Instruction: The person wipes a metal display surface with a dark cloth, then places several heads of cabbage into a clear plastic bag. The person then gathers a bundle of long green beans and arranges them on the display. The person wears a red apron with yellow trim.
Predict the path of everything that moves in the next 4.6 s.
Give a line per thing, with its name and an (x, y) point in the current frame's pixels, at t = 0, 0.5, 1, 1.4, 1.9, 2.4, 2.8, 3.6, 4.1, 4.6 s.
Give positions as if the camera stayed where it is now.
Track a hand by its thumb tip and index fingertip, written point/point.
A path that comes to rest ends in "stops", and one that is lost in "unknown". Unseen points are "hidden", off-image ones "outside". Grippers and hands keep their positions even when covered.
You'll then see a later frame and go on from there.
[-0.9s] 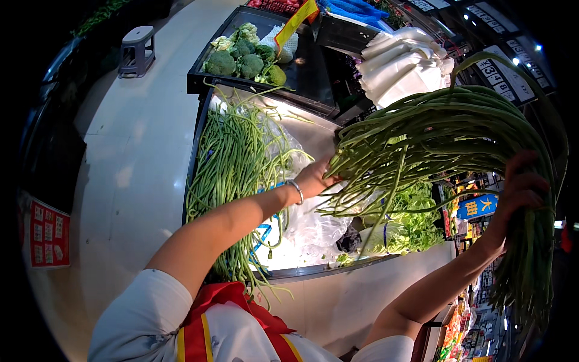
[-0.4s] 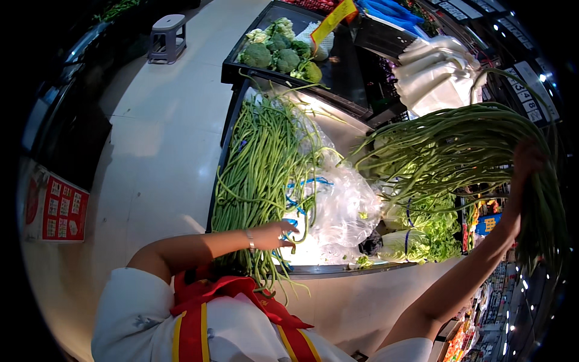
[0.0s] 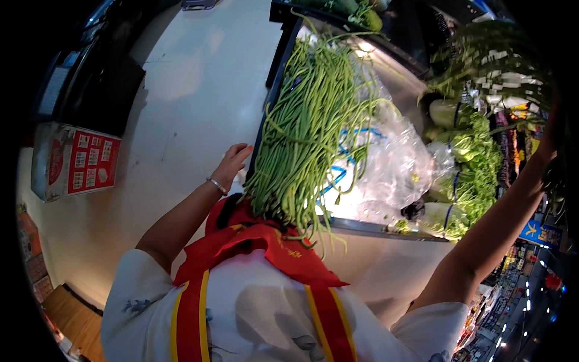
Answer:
tied bundle of long green beans: (502, 62) (300, 130) (294, 132) (291, 133) (291, 134) (294, 130) (305, 130) (300, 127) (299, 118) (299, 128)
small bunch of loose long beans: (312, 176) (312, 176) (312, 176) (306, 185) (310, 181) (347, 171) (348, 182) stops
left hand: (249, 146)/(248, 145) (268, 139)/(263, 138) (287, 171)/(264, 131) (284, 169)/(264, 132) (287, 169)/(270, 132) (289, 167)/(268, 132) (307, 179)/(295, 137) (263, 172)/(255, 159) (267, 162)/(251, 159) (262, 169)/(255, 167)
right hand: (546, 129)/(533, 97) (302, 151)/(292, 148) (315, 156)/(309, 151) (295, 172)/(327, 159) (298, 184)/(328, 162) (337, 186)/(361, 169) (323, 165)/(300, 160) (310, 171)/(304, 166) (303, 167)/(300, 160) (307, 174)/(310, 165)

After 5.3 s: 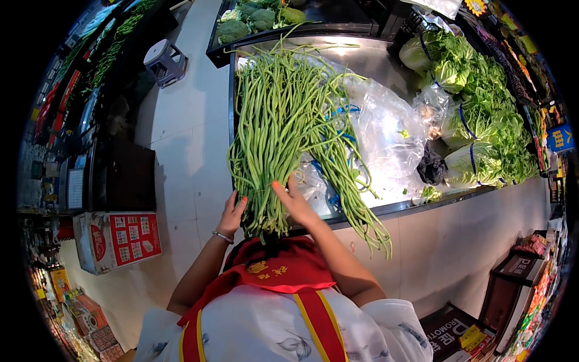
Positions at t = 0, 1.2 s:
large clear plastic bag: (385, 136) (397, 122)
right hand: (277, 182)/(291, 173) (467, 148)/(468, 144)

